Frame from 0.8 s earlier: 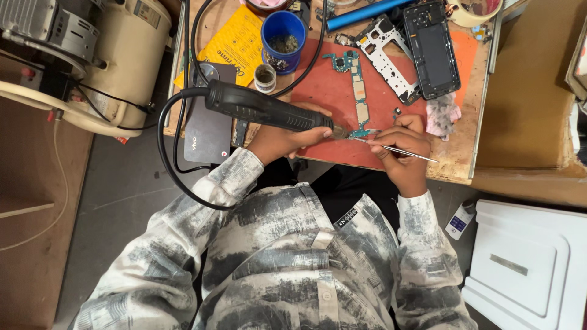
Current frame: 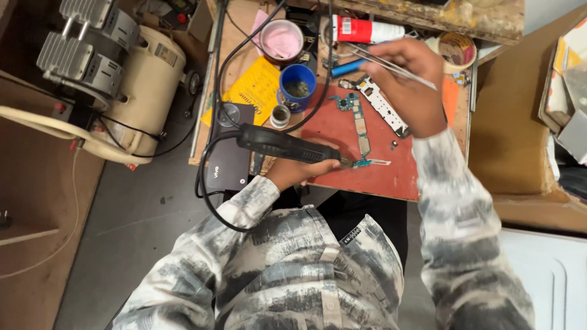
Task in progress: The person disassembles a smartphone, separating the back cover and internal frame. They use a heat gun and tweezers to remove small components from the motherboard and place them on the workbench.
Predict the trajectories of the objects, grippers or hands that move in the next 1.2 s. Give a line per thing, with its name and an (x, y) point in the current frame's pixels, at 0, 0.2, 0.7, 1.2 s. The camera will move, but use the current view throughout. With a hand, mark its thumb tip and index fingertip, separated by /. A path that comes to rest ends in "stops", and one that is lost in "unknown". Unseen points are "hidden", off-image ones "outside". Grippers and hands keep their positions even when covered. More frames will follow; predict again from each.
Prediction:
metal tweezers: (393, 67) (349, 67) (324, 79) (319, 76)
right hand: (372, 73)/(375, 65) (329, 76)/(327, 68) (309, 90)/(307, 79) (306, 90)/(303, 78)

